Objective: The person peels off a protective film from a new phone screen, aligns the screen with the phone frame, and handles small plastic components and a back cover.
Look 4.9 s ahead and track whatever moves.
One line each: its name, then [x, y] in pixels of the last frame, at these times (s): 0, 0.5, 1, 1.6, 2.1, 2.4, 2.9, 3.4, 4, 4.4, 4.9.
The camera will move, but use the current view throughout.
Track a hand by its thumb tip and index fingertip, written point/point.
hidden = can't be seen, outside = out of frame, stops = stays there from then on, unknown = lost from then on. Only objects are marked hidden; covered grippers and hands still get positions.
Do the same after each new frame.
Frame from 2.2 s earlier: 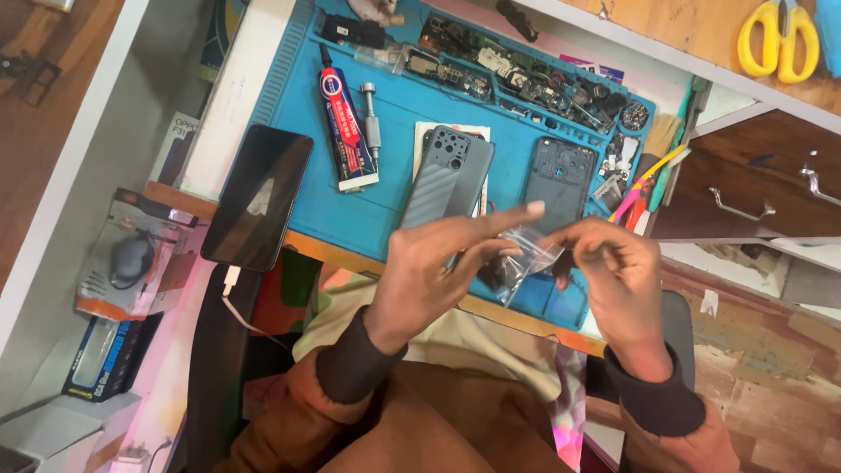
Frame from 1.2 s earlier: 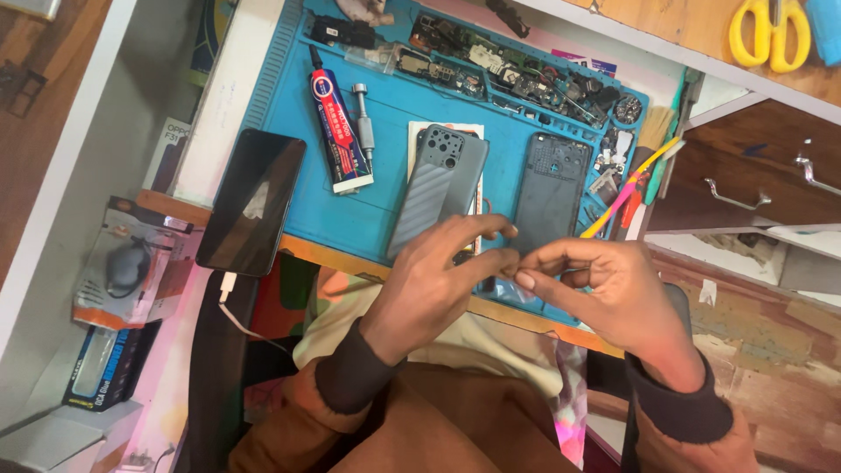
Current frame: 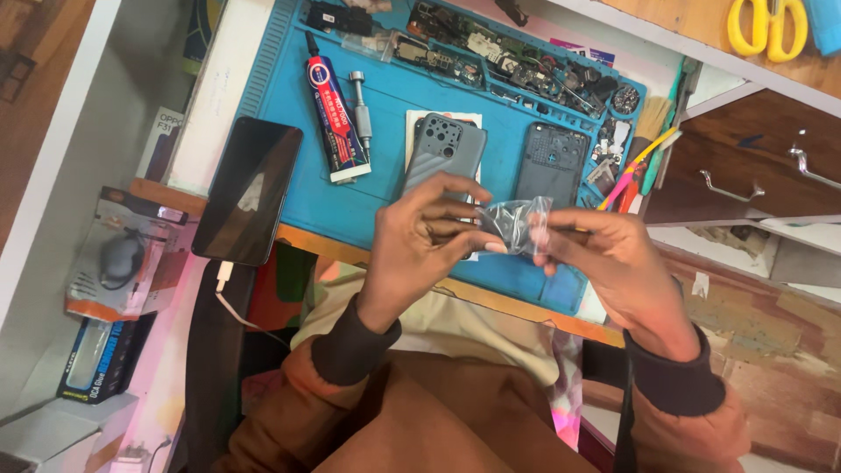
small clear plastic bag: [515, 223] [511, 199] [541, 218] [528, 198] stops
black square camera lens cover: [513, 223] [608, 201] [572, 219] [530, 221] [523, 226] [521, 222] [525, 215] [492, 207] [488, 235] [479, 240] [468, 247]
left hand: [494, 239]/[484, 196] [492, 216]/[488, 175] [533, 228]/[553, 193] [518, 251]/[520, 201] [500, 250]/[514, 201] [499, 248]/[504, 197] [479, 237]/[507, 207] [479, 245]/[521, 200] [484, 252]/[511, 196] [457, 230]/[464, 179] [485, 262]/[497, 220]
right hand: [542, 244]/[529, 230] [636, 217]/[625, 208] [595, 246]/[604, 223] [547, 247]/[554, 236] [555, 245]/[562, 222] [528, 244]/[542, 222] [543, 244]/[534, 203] [519, 255]/[510, 213] [509, 251]/[495, 249] [526, 243]/[497, 205] [515, 265]/[501, 201]

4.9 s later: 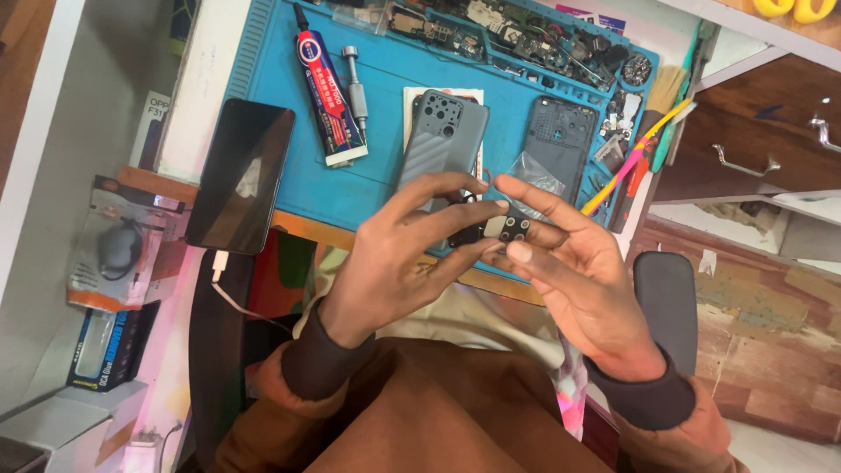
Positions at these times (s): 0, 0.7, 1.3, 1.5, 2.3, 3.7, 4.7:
black square camera lens cover: [468, 233] [459, 201] [465, 215] [462, 218] [463, 201] [363, 164] [364, 173]
small white piece with four lens rings: [506, 227] [545, 193] [548, 203] [545, 215] [549, 212] hidden hidden
grey phone back cover: [443, 147] [443, 147] [443, 147] [443, 147] [443, 147] [443, 147] [401, 152]
left hand: [486, 248]/[499, 203] [447, 211]/[469, 157] [469, 233]/[477, 165] [466, 231]/[464, 201] [464, 228]/[478, 182] [379, 173]/[368, 141] [445, 228]/[405, 141]
right hand: [518, 251]/[504, 182] [558, 231]/[553, 176] [545, 226]/[549, 185] [540, 239]/[542, 197] [544, 253]/[529, 195] [441, 165]/[455, 50] [466, 153]/[459, 79]

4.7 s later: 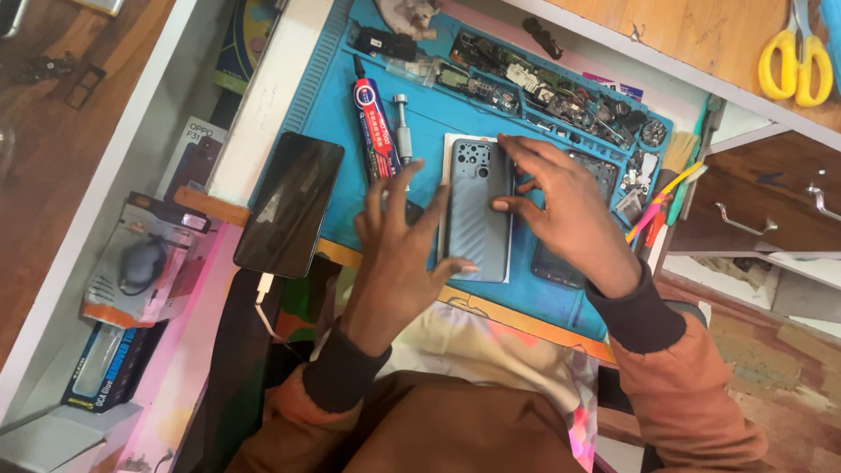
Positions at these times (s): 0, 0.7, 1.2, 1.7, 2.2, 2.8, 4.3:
small clear plastic bag: [573, 231] [573, 231] [573, 231] [616, 232] [622, 196] [603, 225] [582, 217]
grey phone back cover: [480, 209] [483, 212] [496, 210] [502, 203] [511, 192] [568, 172] [596, 214]
left hand: [477, 271]/[446, 189] [483, 290]/[454, 192] [518, 282]/[478, 172] [504, 256]/[501, 171] [475, 249]/[540, 176] [606, 248]/[600, 198] [582, 237]/[544, 120]
right hand: [499, 203]/[499, 138] [508, 144]/[510, 133] [571, 156]/[569, 124] [609, 248]/[619, 209] [627, 219]/[595, 213] [597, 246]/[607, 200] [645, 262]/[652, 245]

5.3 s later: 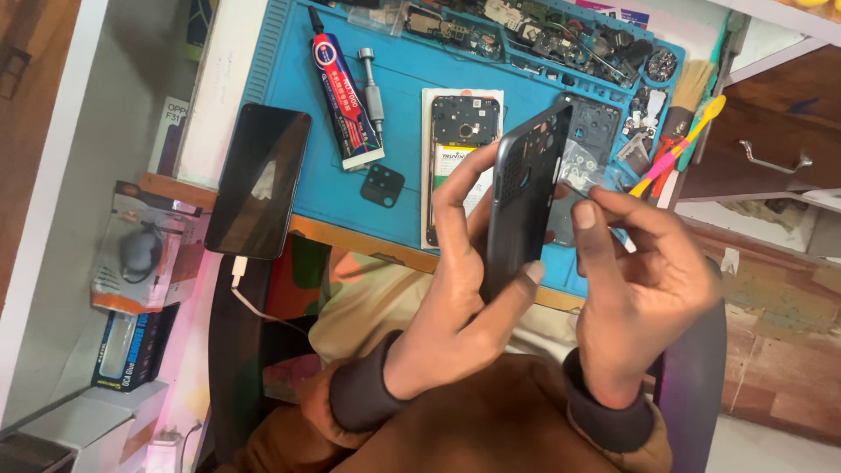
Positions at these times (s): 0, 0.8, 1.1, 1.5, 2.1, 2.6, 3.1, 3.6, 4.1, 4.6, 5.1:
grey phone back cover: [526, 197] [518, 200] [474, 217] [477, 210] [504, 206] [516, 219] [515, 224] [496, 239] [494, 236] stops
left hand: [530, 262]/[485, 151] [514, 250]/[481, 169] [442, 201]/[432, 141] [460, 205]/[435, 143] [509, 254]/[482, 174] [519, 270]/[494, 192] [525, 275]/[497, 197] [506, 259]/[473, 175] [527, 300]/[465, 182] [506, 318]/[458, 183] [501, 314]/[460, 187]
right hand: [581, 209]/[599, 200] [545, 201]/[555, 187] [578, 223]/[573, 206] [521, 265]/[519, 244] [526, 216]/[540, 175] [534, 213]/[539, 187] [531, 214]/[534, 191] [519, 206]/[516, 191] [516, 217]/[515, 184] [504, 220]/[499, 198] [502, 215]/[502, 191]

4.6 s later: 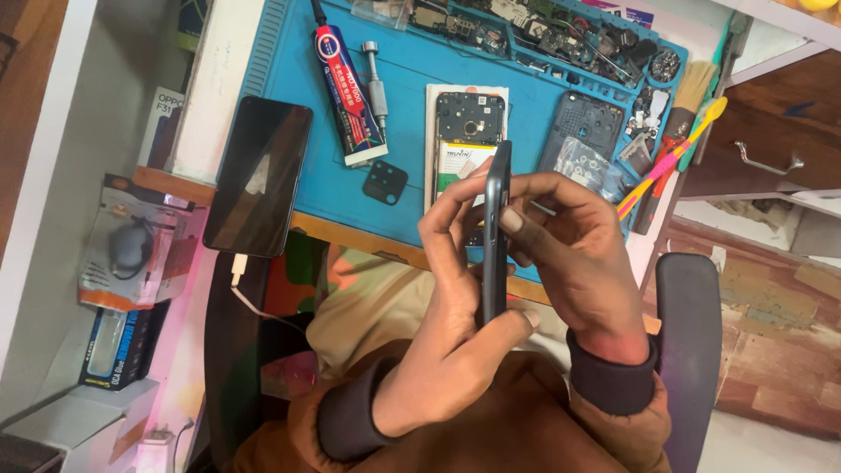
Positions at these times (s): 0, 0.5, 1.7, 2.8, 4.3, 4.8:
grey phone back cover: [495, 234] [495, 235] [519, 258] [493, 238] [351, 216] [340, 208]
left hand: [513, 317]/[467, 179] [507, 313]/[468, 184] [514, 334]/[509, 227] [502, 316]/[466, 190] [374, 249]/[309, 152] [357, 234]/[308, 142]
right hand: [510, 217]/[505, 195] [509, 212]/[508, 187] [523, 212]/[528, 196] [506, 235]/[517, 185] [433, 173]/[496, 114] [436, 174]/[493, 127]

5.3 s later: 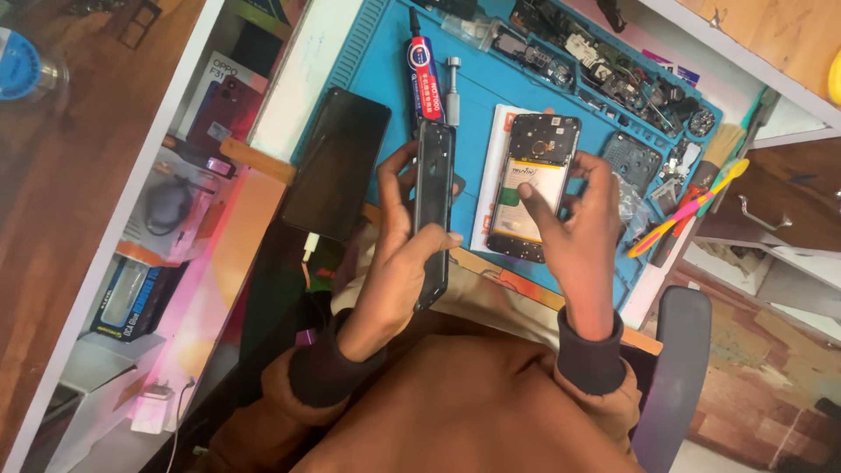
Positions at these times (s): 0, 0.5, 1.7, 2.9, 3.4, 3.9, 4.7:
grey phone back cover: [432, 210] [467, 191] [481, 199] [477, 166] [481, 177] [536, 175] [579, 148]
opened phone with exposed battery: [532, 187] [552, 216] [553, 219] [550, 229] [592, 221] [633, 228] [545, 246]
left hand: [447, 236]/[414, 145] [515, 206]/[449, 129] [533, 223]/[458, 128] [537, 208]/[444, 117] [498, 169]/[458, 108] [528, 177]/[521, 109] [566, 224]/[574, 218]
right hand: [524, 188]/[568, 157] [568, 222]/[568, 174] [569, 223]/[568, 172] [565, 233]/[558, 178] [612, 231]/[603, 180] [656, 237]/[652, 194] [590, 261]/[572, 254]

